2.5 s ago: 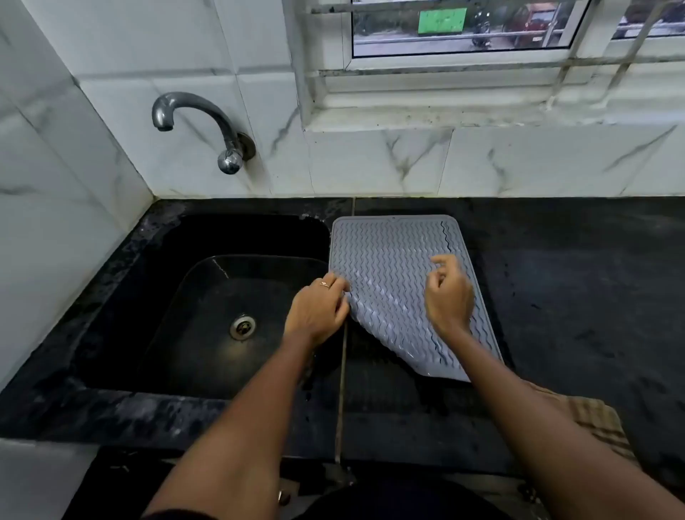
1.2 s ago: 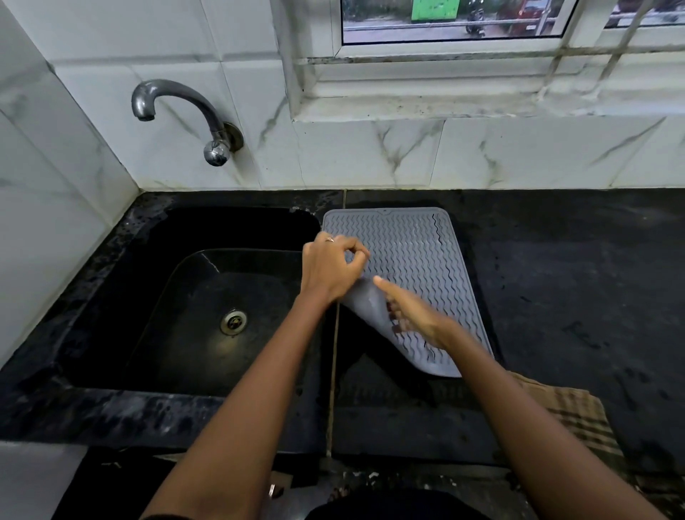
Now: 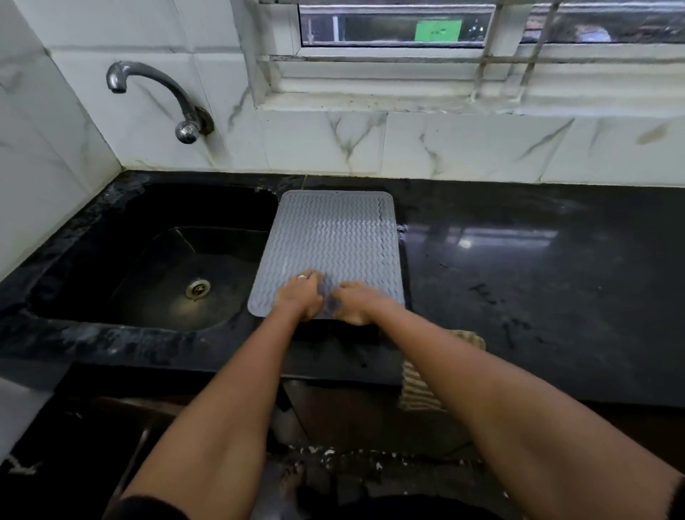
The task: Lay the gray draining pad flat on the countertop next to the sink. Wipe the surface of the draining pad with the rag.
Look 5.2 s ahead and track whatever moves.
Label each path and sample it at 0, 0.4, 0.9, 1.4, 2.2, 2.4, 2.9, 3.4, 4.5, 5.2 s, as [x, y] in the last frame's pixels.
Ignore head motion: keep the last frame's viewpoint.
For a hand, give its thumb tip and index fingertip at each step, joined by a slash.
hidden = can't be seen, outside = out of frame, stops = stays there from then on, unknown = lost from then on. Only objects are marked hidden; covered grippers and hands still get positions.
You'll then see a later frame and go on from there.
brown checked rag: [433, 373] [453, 376] [448, 377] [428, 318] [356, 250] [366, 253] [373, 236] [350, 198] [370, 188] [370, 194]
left hand: [323, 292]/[319, 274] [413, 328]/[409, 313] [438, 356]/[411, 336] [398, 288]/[392, 282] [335, 244]/[335, 221] [370, 270]/[360, 245] [362, 242]/[355, 246] [331, 163]/[361, 201] [353, 220]/[347, 203] [356, 215]/[347, 198]
right hand: [333, 313]/[335, 299] [454, 330]/[439, 315] [449, 363]/[452, 340] [417, 294]/[416, 281] [376, 236]/[375, 229] [370, 254]/[371, 248] [375, 230]/[374, 232] [342, 189]/[353, 187] [375, 202]/[373, 196] [373, 210]/[371, 204]

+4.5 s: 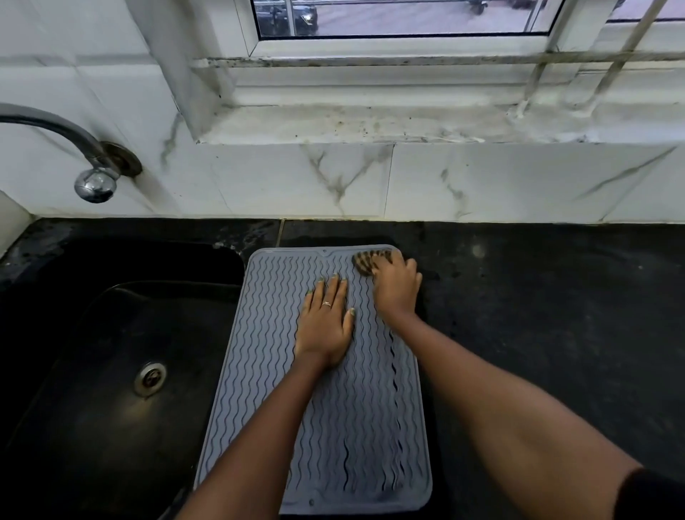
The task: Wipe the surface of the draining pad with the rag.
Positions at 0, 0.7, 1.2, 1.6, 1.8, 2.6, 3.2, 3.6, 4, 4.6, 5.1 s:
brown checked rag: [374, 263] [375, 274] [389, 222] [379, 242] [405, 241] [381, 289] [387, 238] [380, 276] [394, 253] [388, 296] [384, 403]
left hand: [351, 306]/[341, 276] [355, 295]/[341, 265] [355, 297]/[342, 264] [356, 296]/[342, 264] [356, 296]/[342, 264] [356, 296]/[342, 265] [356, 296]/[343, 265] [355, 301]/[343, 271] [360, 312]/[356, 282] [365, 329]/[361, 297] [359, 346]/[355, 312]
right hand: [382, 272]/[378, 259] [378, 285]/[375, 273] [395, 225]/[392, 213] [394, 250]/[379, 236] [418, 245]/[407, 236] [391, 301]/[384, 289] [391, 241]/[389, 231] [387, 271]/[389, 258] [396, 258]/[404, 241] [399, 297]/[396, 285] [399, 385]/[394, 392]

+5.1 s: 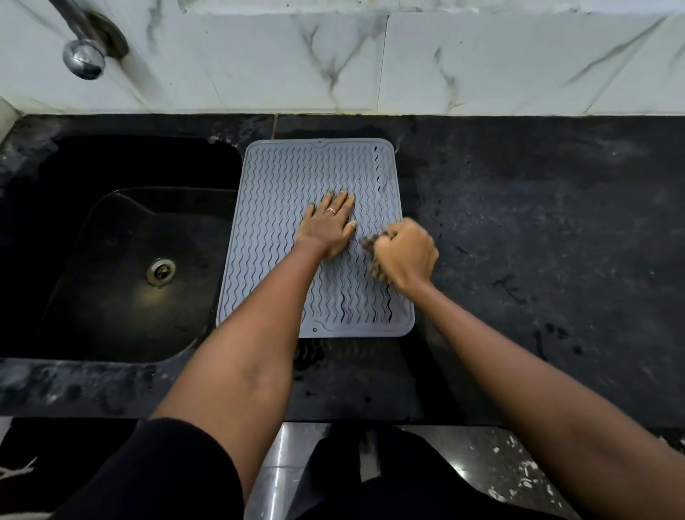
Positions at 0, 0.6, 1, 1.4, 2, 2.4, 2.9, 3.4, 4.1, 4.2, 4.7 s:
brown checked rag: [376, 255] [369, 247] [359, 193] [365, 234] [366, 278] [351, 192] [364, 238] [359, 313] [334, 314] [332, 278] [346, 335]
left hand: [353, 220]/[349, 193] [339, 233]/[336, 205] [327, 236]/[321, 205] [329, 240]/[318, 207] [329, 239]/[321, 209] [327, 248]/[321, 216] [325, 257]/[319, 226] [324, 267]/[318, 235] [320, 295]/[313, 259] [320, 305]/[312, 268] [313, 327]/[308, 288]
right hand: [389, 239]/[384, 246] [382, 245]/[379, 248] [359, 199]/[365, 186] [375, 235]/[377, 239] [377, 282]/[373, 274] [356, 211]/[355, 192] [376, 239]/[365, 229] [374, 317]/[367, 315] [338, 298]/[341, 310] [334, 261]/[336, 278] [363, 347]/[353, 333]

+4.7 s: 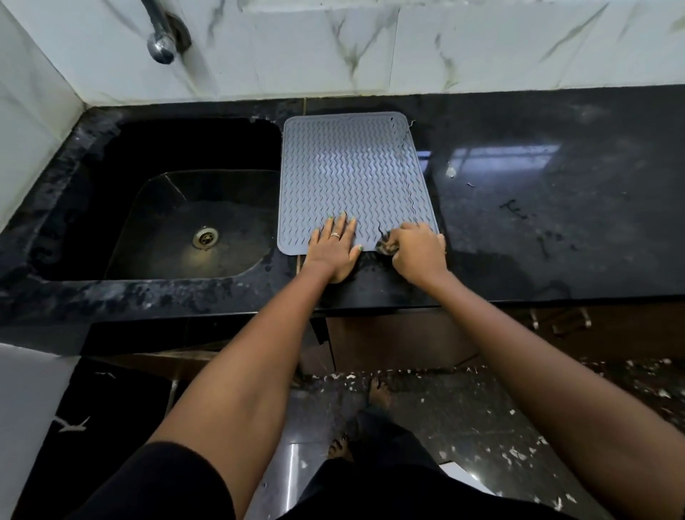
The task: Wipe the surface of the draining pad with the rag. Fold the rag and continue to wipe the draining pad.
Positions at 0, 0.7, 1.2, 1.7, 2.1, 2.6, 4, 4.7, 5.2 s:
brown checked rag: [387, 244] [389, 189] [378, 175] [366, 191] [369, 173] [362, 164] [374, 135] [358, 121] [361, 127]
left hand: [358, 244]/[351, 217] [377, 157]/[379, 174] [388, 131]/[382, 149] [373, 163]/[378, 172] [359, 144]/[366, 150] [372, 121]/[376, 134] [360, 105]/[368, 122] [349, 142]/[341, 120] [349, 141]/[342, 121]
right hand: [403, 251]/[392, 245] [405, 171]/[381, 172] [393, 147]/[397, 148] [378, 139]/[383, 158] [395, 163]/[386, 149] [404, 133]/[402, 123] [364, 123]/[376, 118] [368, 123]/[366, 114] [358, 133]/[365, 121]

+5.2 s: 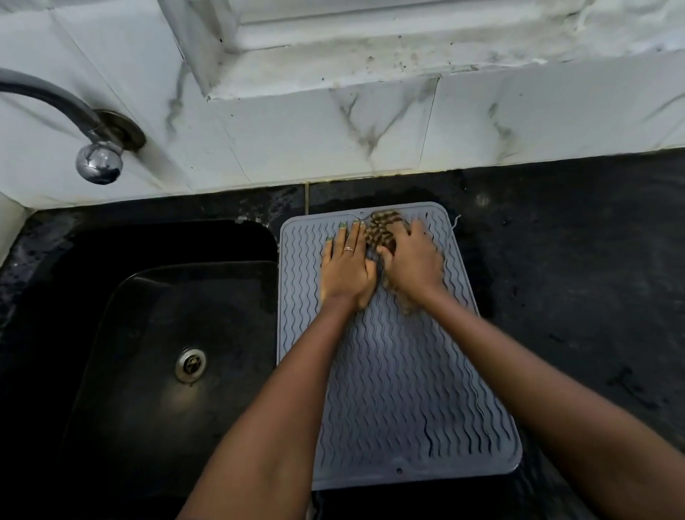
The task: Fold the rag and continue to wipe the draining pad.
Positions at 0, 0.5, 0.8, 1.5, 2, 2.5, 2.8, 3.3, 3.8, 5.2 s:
brown checked rag: [385, 234] [389, 200] [401, 290] [400, 307] [387, 222] [416, 317] [406, 236] [414, 276] [423, 387] [434, 488]
left hand: [370, 254]/[358, 222] [368, 253]/[360, 219] [367, 253]/[360, 219] [367, 253]/[359, 221] [368, 272]/[358, 240] [369, 288]/[359, 255] [368, 305]/[360, 272] [366, 329]/[358, 294] [367, 340]/[357, 302] [368, 371]/[356, 332]
right hand: [382, 244]/[391, 224] [385, 187]/[390, 171] [402, 292]/[402, 270] [405, 305]/[405, 291] [388, 234]/[389, 222] [434, 310]/[423, 318] [411, 256]/[413, 237] [426, 286]/[422, 265] [441, 395]/[436, 398] [468, 485]/[437, 484]

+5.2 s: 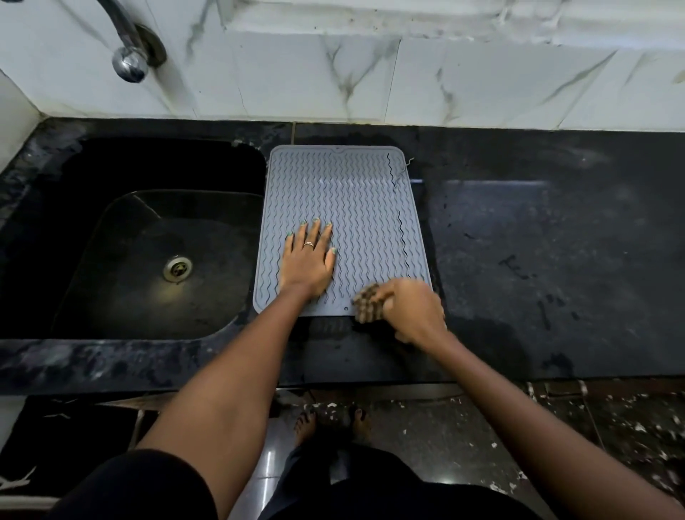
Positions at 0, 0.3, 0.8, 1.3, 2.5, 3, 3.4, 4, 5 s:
brown checked rag: [370, 305] [360, 216] [365, 259] [351, 157] [338, 143] [332, 181] [341, 186] [340, 176] [335, 286]
left hand: [331, 247]/[325, 222] [331, 247]/[325, 222] [322, 220]/[321, 213] [319, 167]/[310, 151] [318, 169]/[310, 149] [315, 168]/[310, 149] [315, 169]/[311, 150] [315, 184]/[309, 165] [314, 231]/[307, 206]
right hand: [393, 300]/[373, 303] [362, 233]/[350, 218] [378, 246]/[359, 254] [333, 173]/[340, 150] [329, 157]/[326, 141] [336, 165]/[331, 175] [341, 191]/[333, 190] [337, 189]/[333, 179] [346, 283]/[338, 291]

